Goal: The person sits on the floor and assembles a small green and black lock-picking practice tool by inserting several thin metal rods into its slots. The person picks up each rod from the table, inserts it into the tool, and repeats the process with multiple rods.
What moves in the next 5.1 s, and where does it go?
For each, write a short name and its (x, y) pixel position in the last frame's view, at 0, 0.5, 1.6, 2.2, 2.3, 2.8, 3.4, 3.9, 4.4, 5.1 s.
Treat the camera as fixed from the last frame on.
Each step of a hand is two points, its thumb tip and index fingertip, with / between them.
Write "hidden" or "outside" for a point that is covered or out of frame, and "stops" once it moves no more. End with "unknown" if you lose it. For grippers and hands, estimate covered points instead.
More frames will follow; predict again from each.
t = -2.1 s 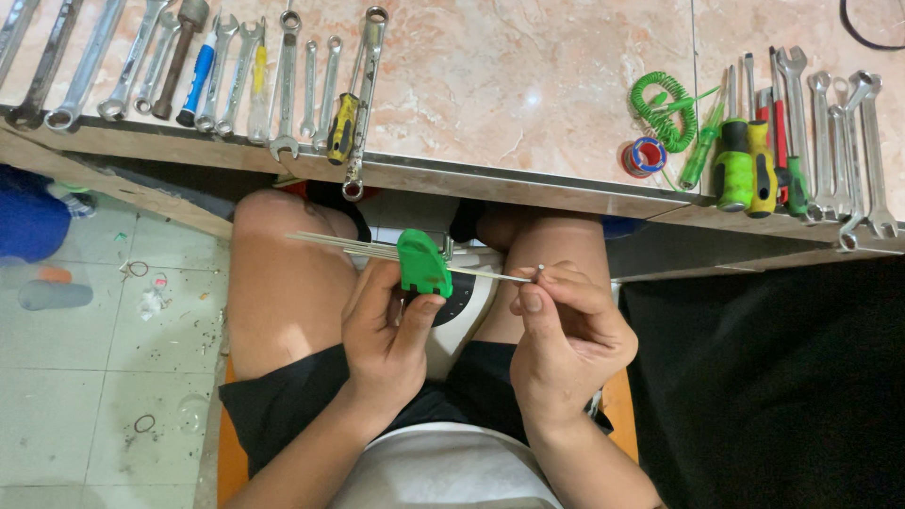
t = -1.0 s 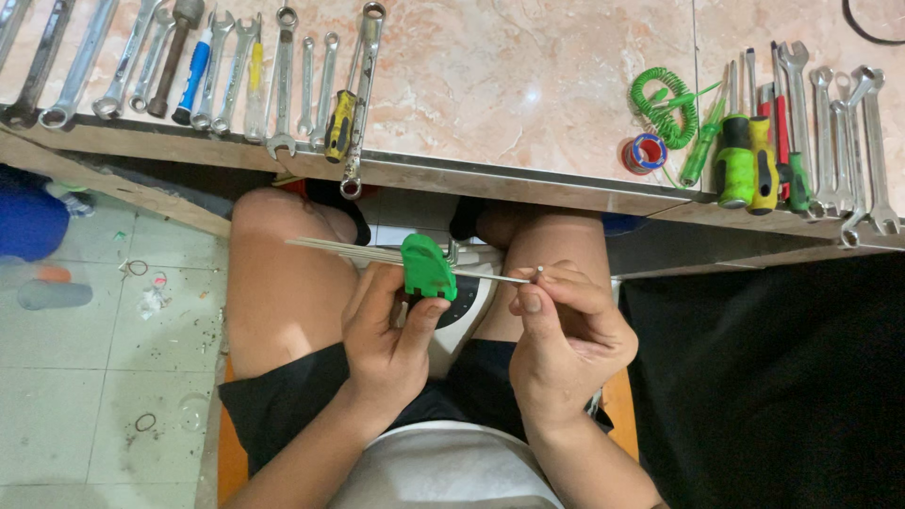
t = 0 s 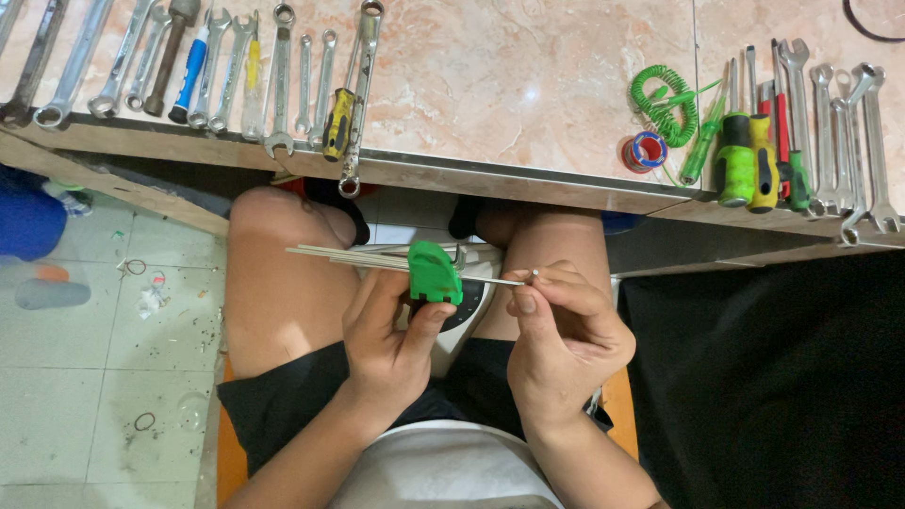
green and black hex key holder: (434, 274) (437, 275) (443, 280) (449, 284) (449, 284) (451, 286) (455, 287) (459, 290) stops
thin metal hex key: (486, 280) (486, 279) (484, 283) (485, 286) (485, 286) (487, 287) (488, 288) (490, 290) (414, 286) (406, 287)
left hand: (453, 302)/(439, 283) (456, 302)/(437, 279) (462, 305)/(443, 277) (466, 310)/(447, 279) (466, 309)/(447, 278) (469, 310)/(450, 279) (473, 313)/(454, 275) stops
right hand: (518, 291)/(534, 281) (515, 291)/(532, 281) (508, 294)/(522, 285) (503, 295)/(519, 289) (503, 295)/(519, 289) (502, 295)/(516, 289) (500, 294)/(515, 290) stops

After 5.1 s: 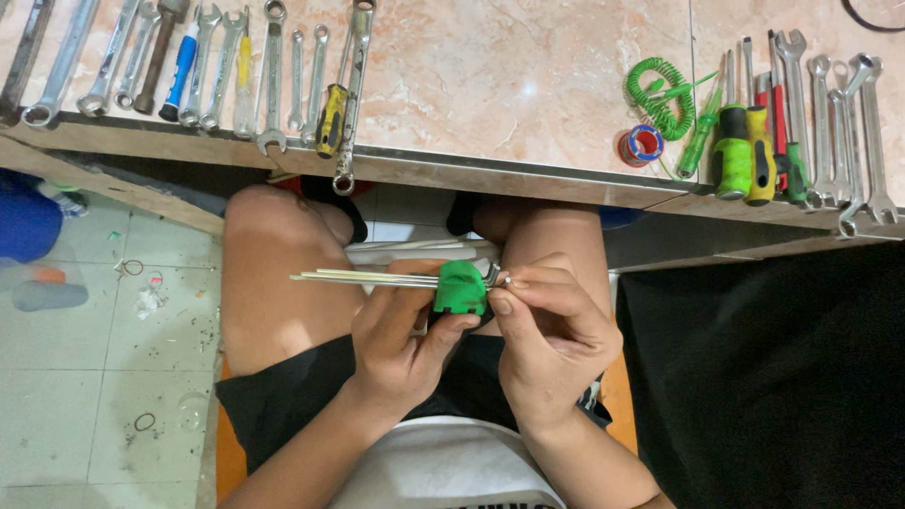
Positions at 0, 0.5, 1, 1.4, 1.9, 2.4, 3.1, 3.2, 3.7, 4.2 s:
green and black hex key holder: (460, 288) (458, 290) (457, 289) (458, 292) (414, 249) (391, 250) (400, 247) (401, 250) (404, 255) (391, 242)
long metal hex key: hidden hidden hidden hidden hidden hidden outside outside (519, 102) (547, 152)
left hand: (476, 313)/(454, 278) (477, 312)/(452, 274) (473, 311)/(450, 279) (475, 312)/(451, 278) (423, 276)/(422, 258) (390, 278)/(400, 249) (397, 278)/(411, 249) (399, 282)/(409, 249) (395, 285)/(415, 259) (383, 271)/(404, 254)
right hand: (492, 294)/(507, 287) (491, 295)/(509, 287) (490, 292)/(507, 288) (500, 283)/(526, 266) (578, 54)/(577, 0) outside (543, 81)/(544, 35) (538, 90)/(541, 42) (519, 200)/(505, 151) (579, 174)/(593, 163)

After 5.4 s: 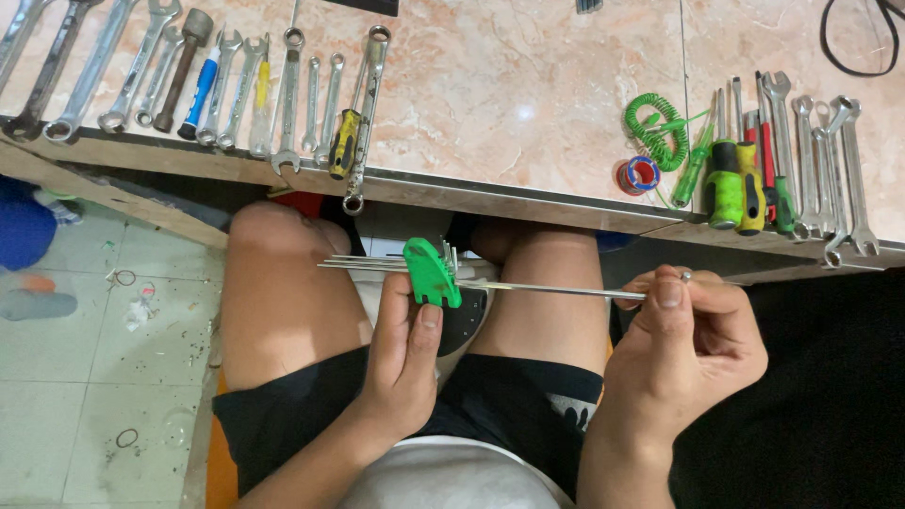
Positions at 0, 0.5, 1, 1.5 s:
right hand: (668, 282)/(666, 293) (654, 277)/(681, 284) (664, 291)/(667, 291) (664, 303)/(668, 309)

